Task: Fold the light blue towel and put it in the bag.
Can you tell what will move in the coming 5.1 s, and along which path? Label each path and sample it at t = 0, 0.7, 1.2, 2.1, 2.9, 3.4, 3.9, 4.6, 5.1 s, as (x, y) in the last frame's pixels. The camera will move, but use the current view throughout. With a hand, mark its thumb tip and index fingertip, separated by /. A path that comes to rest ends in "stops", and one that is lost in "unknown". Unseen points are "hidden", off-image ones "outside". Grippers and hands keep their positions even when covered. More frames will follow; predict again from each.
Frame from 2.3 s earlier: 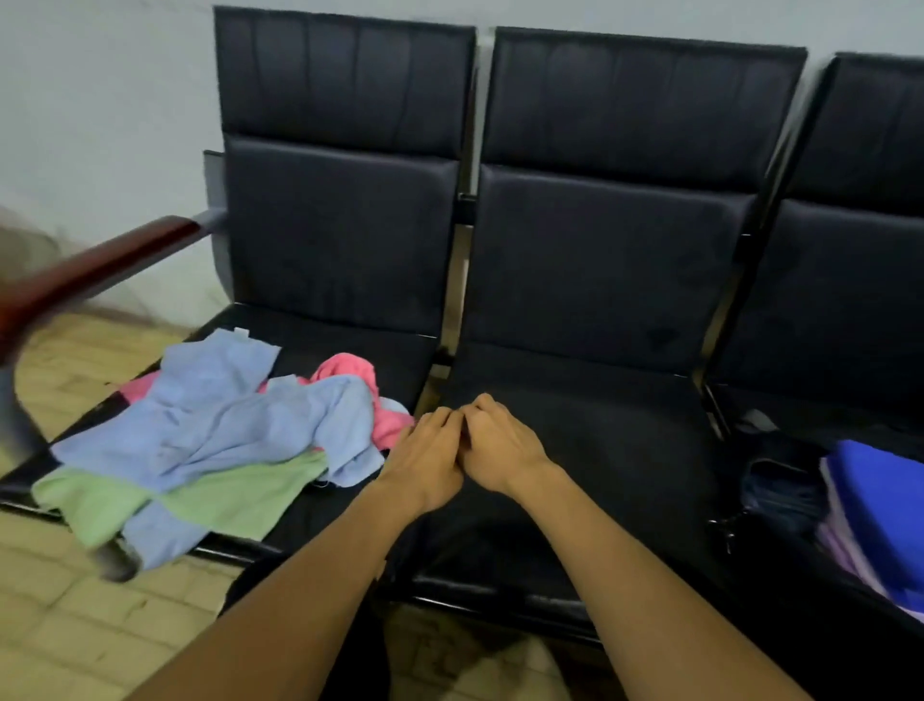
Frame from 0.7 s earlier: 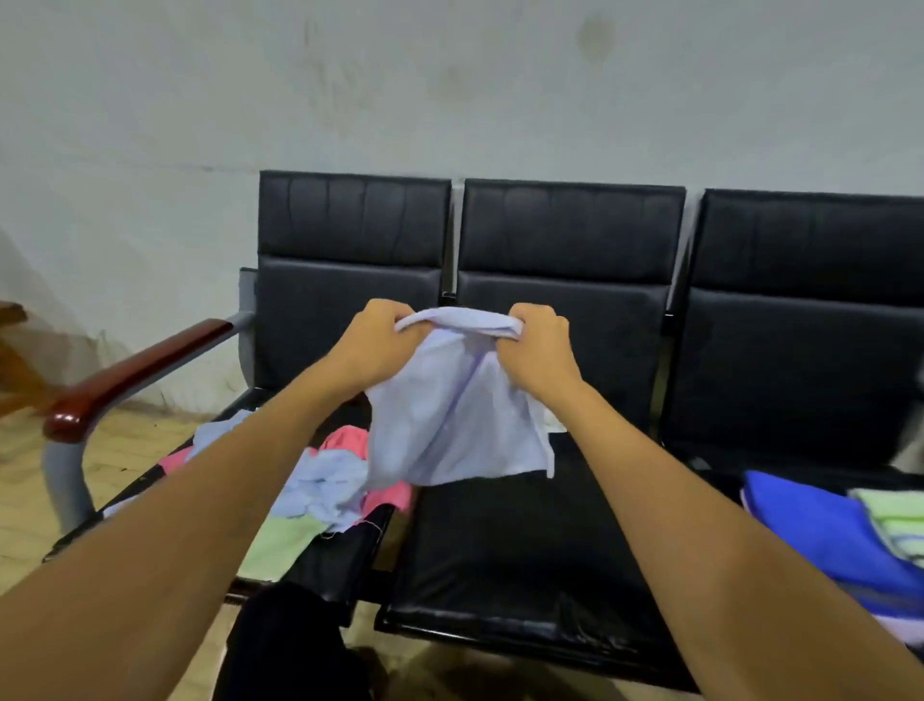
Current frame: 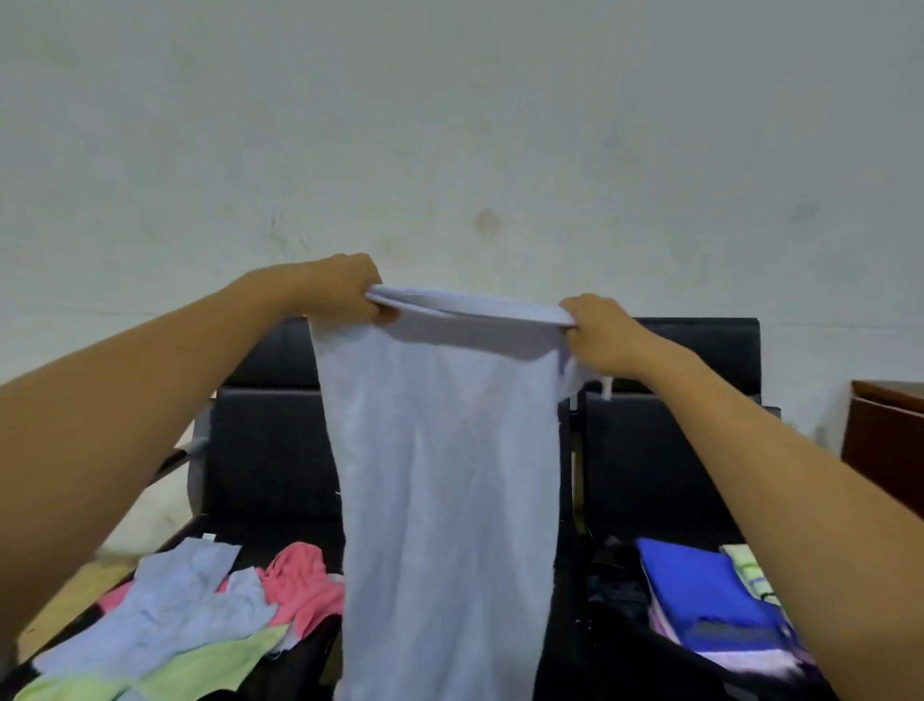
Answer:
light blue towel: (450, 506) (491, 552) (478, 470) (461, 644) (463, 644) (463, 649) (467, 650) (467, 645) (465, 637)
left hand: (393, 316)/(359, 319) (399, 398)/(394, 390) (396, 465)/(390, 459) (418, 612)/(394, 635) (405, 599)/(391, 604) (413, 615)/(409, 601) (404, 569)/(400, 572) (400, 571)/(396, 569) (397, 564)/(395, 564)
right hand: (578, 328)/(574, 344) (584, 395)/(584, 393) (562, 466)/(562, 470) (530, 612)/(540, 620) (530, 590)/(547, 606) (540, 594)/(552, 604) (540, 586)/(545, 591) (534, 595)/(536, 596) (531, 592)/(533, 591)

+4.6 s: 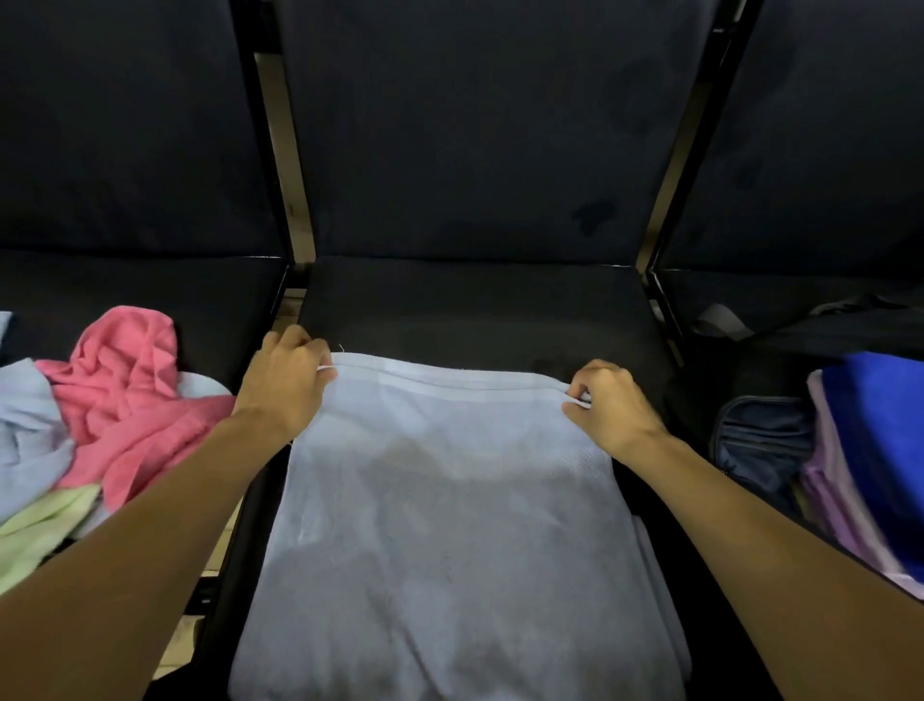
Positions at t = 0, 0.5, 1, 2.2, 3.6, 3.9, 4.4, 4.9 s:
light blue towel: (456, 532) (455, 537) (458, 549) outside outside outside outside (477, 678)
left hand: (329, 365)/(322, 358) (317, 360)/(311, 364) (268, 352)/(263, 359) (194, 501)/(189, 524) (189, 495)/(178, 523) (154, 473)/(148, 485) (158, 493)/(167, 452) (139, 475)/(174, 449)
right hand: (570, 403)/(575, 407) (569, 404)/(575, 406) (604, 388)/(603, 375) (739, 566)/(764, 580) (756, 564)/(774, 554) (786, 532)/(859, 564) (793, 557)/(822, 545) (782, 514)/(790, 497)

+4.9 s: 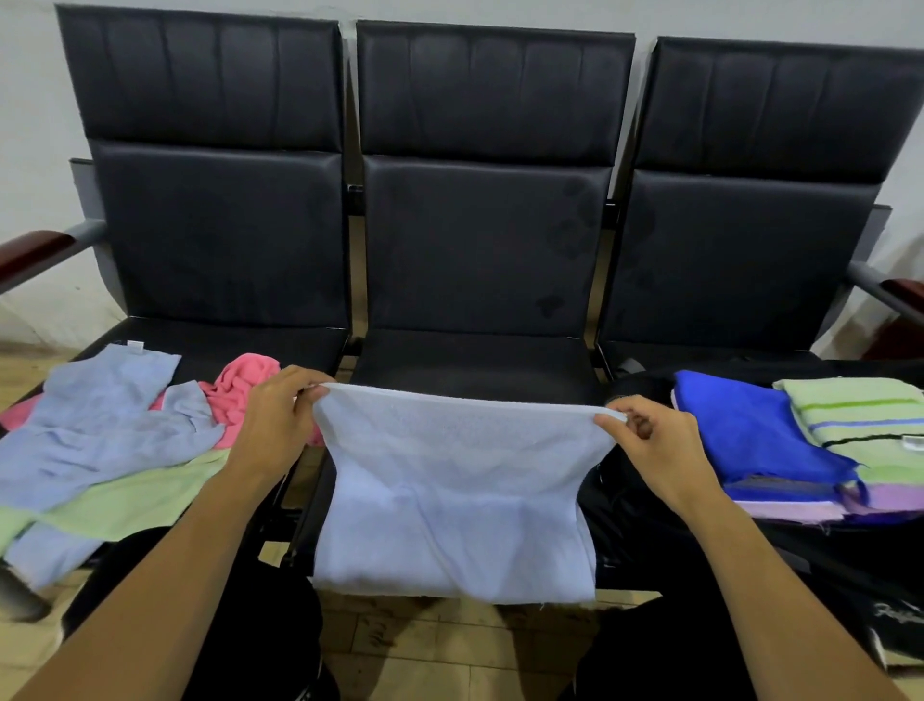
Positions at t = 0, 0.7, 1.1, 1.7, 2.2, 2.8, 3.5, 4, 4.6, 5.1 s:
light blue towel: (456, 494) (470, 515) (491, 504) (486, 527) (479, 529) (483, 512) (459, 538) (447, 510) (482, 505) (486, 502)
left hand: (316, 391)/(330, 383) (328, 400)/(339, 399) (414, 422)/(420, 419) (482, 453)/(489, 444) (488, 452)/(485, 447) (449, 460)/(446, 458) (443, 464)/(427, 473) (429, 452)/(447, 431) (400, 411)/(452, 424) (441, 463)/(453, 449)
right hand: (598, 420)/(604, 415) (614, 395)/(606, 419) (568, 408)/(561, 412) (494, 442)/(484, 431) (488, 458)/(482, 447) (536, 447)/(537, 440) (527, 469)/(524, 459) (487, 535)/(464, 498) (506, 458)/(486, 450) (526, 458)/(508, 443)

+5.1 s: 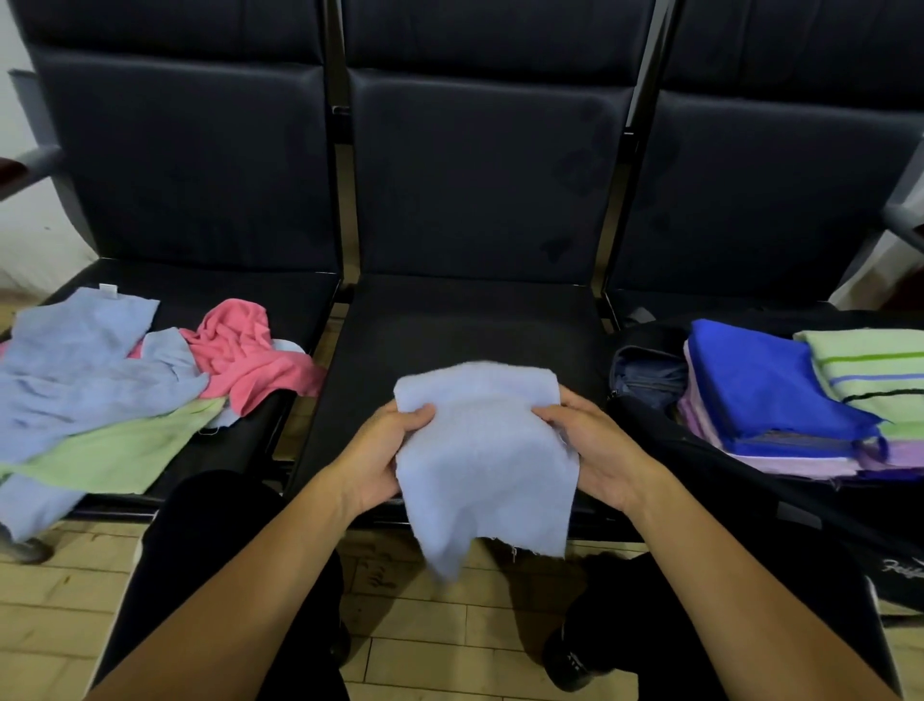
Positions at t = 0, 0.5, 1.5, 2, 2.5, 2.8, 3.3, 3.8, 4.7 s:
light blue towel: (485, 455) (476, 408) (476, 410) (557, 362) (658, 380) (712, 383) (882, 342) (859, 367) (857, 362)
left hand: (437, 415)/(450, 400) (409, 384)/(396, 382) (415, 368)/(426, 349) (536, 307)/(555, 279) (725, 357)/(703, 280) (800, 381)/(772, 293) outside/(879, 271) (892, 420)/(873, 383) (385, 332)/(408, 329)
right hand: (529, 410)/(510, 394) (551, 379)/(580, 397) (570, 373)/(551, 373) (687, 320)/(667, 303) (810, 350)/(801, 332) (916, 379)/(904, 365) outside outside (402, 305)/(391, 323)

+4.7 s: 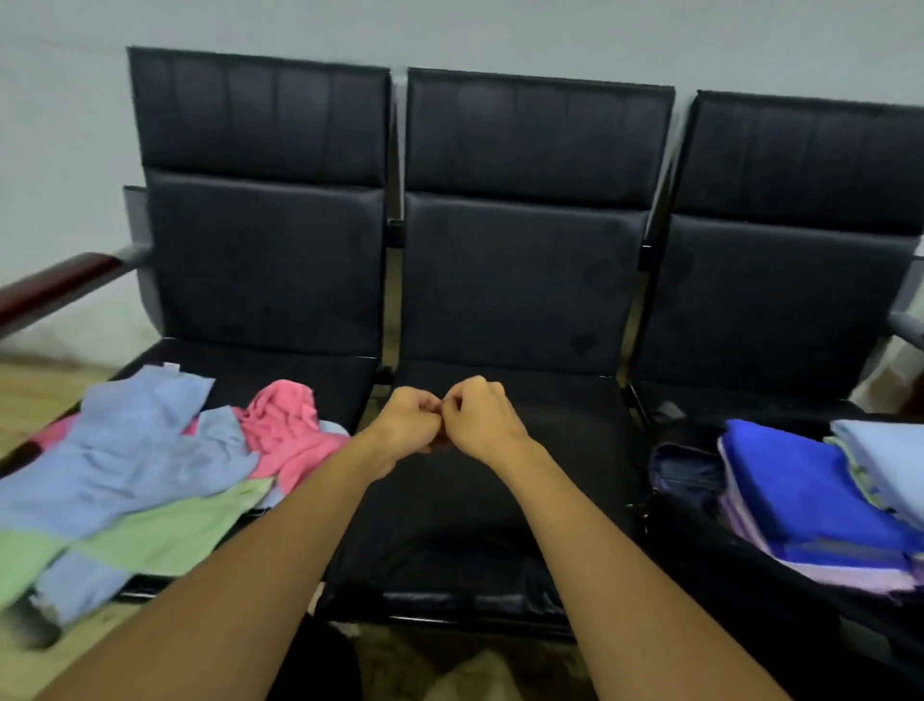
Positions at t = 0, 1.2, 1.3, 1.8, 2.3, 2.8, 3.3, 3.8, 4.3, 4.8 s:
light blue towel: (123, 455) (137, 478) (138, 477) (174, 470) (369, 390) (478, 352) (599, 264) (567, 284) (516, 455) (498, 292)
left hand: (435, 426)/(457, 424) (201, 492)/(204, 475) (210, 492)/(213, 476) (215, 420)/(220, 409) (338, 299)/(327, 263) outside unknown
right hand: (451, 401)/(440, 417) (220, 482)/(218, 472) (230, 480)/(231, 477) (223, 393)/(218, 418) (369, 191)/(356, 185) outside unknown

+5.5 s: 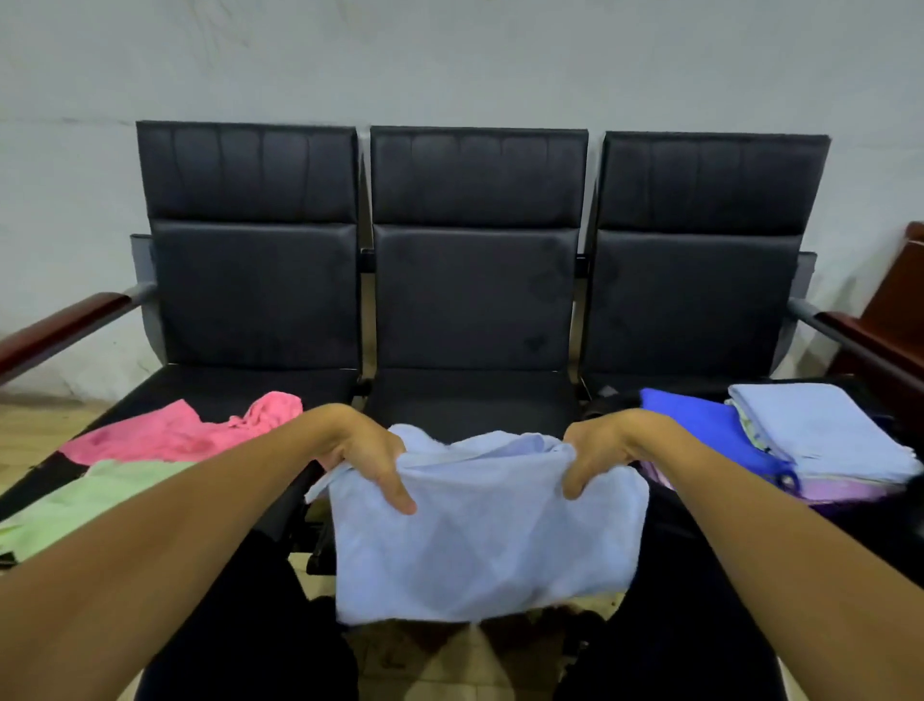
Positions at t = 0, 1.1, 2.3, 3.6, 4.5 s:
light blue towel: (484, 523) (467, 524) (465, 521) stops
left hand: (406, 518)/(403, 515) (397, 482)/(397, 484) (386, 479)/(380, 476) (371, 463)/(369, 463) (354, 447)/(353, 447)
right hand: (569, 500)/(572, 490) (523, 460)/(538, 467) (516, 471)/(521, 465) (544, 454)/(550, 453) (582, 471)/(581, 466)

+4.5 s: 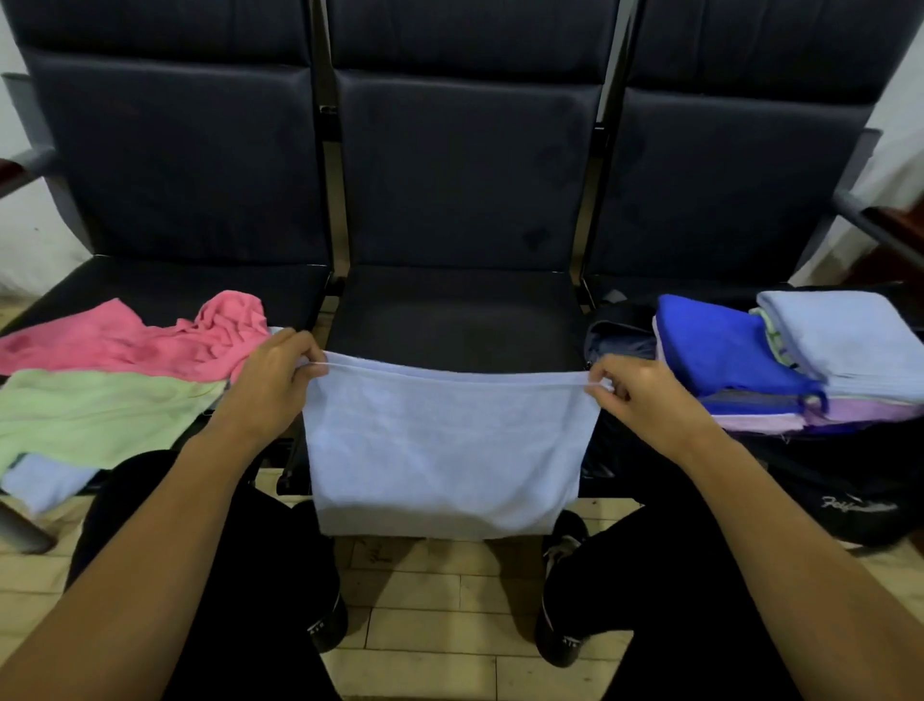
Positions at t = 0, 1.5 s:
light blue towel: (448, 448) (468, 475)
left hand: (318, 366)/(317, 365) (459, 391)/(468, 383)
right hand: (591, 395)/(592, 389) (470, 376)/(461, 376)

